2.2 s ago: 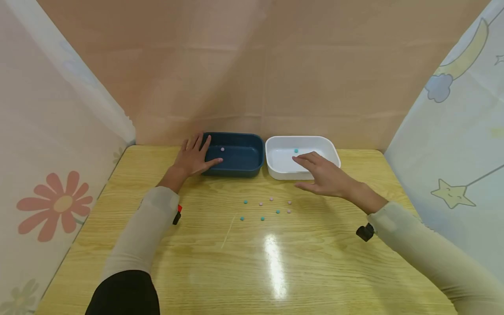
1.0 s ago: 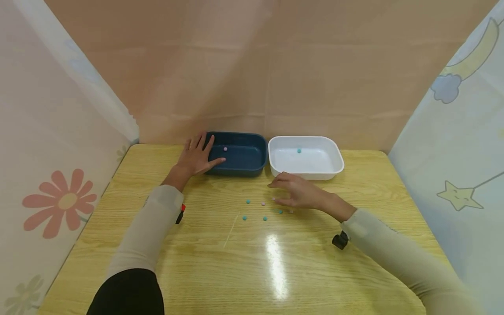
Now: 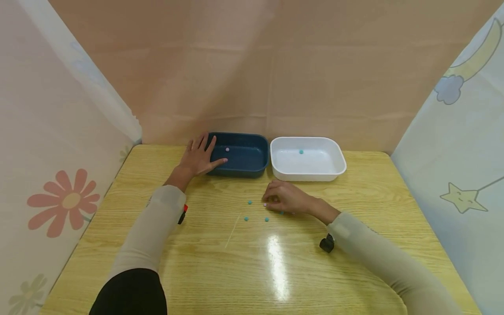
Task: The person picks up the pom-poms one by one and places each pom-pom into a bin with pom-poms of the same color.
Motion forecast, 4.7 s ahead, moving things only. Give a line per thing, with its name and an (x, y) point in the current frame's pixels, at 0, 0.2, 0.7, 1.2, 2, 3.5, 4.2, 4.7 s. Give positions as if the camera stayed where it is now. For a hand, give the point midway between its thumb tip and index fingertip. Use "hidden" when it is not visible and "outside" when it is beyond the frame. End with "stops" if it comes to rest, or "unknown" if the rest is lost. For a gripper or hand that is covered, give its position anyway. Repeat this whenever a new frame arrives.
small pink pom-pom: (265, 205) (265, 205) (265, 205) (263, 202) (260, 191) (256, 160) (255, 149) (257, 146)
right hand: (267, 206) (267, 207) (267, 207) (266, 205) (263, 193) (259, 162) (256, 150) (259, 146)

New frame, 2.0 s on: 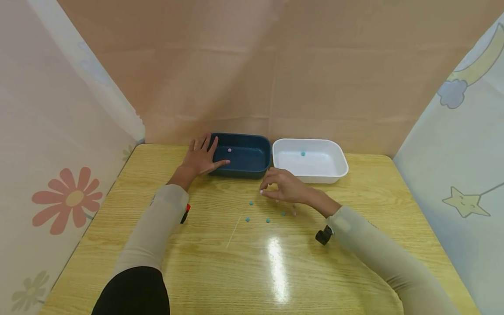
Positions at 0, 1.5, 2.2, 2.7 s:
small pink pom-pom: (261, 192) (258, 161) (257, 150) (259, 147)
right hand: (265, 194) (260, 163) (259, 151) (261, 148)

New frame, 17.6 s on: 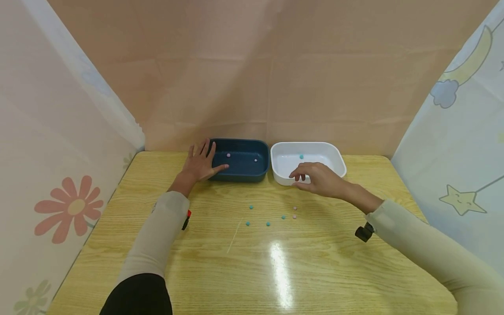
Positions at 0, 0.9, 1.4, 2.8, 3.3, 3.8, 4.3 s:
small pink pom-pom: (295, 207) (295, 207) (295, 207) (295, 208) (293, 202) (290, 189) (284, 180)
right hand: (296, 184) (301, 203) (300, 208) (299, 211) (298, 204) (295, 192) (288, 182)

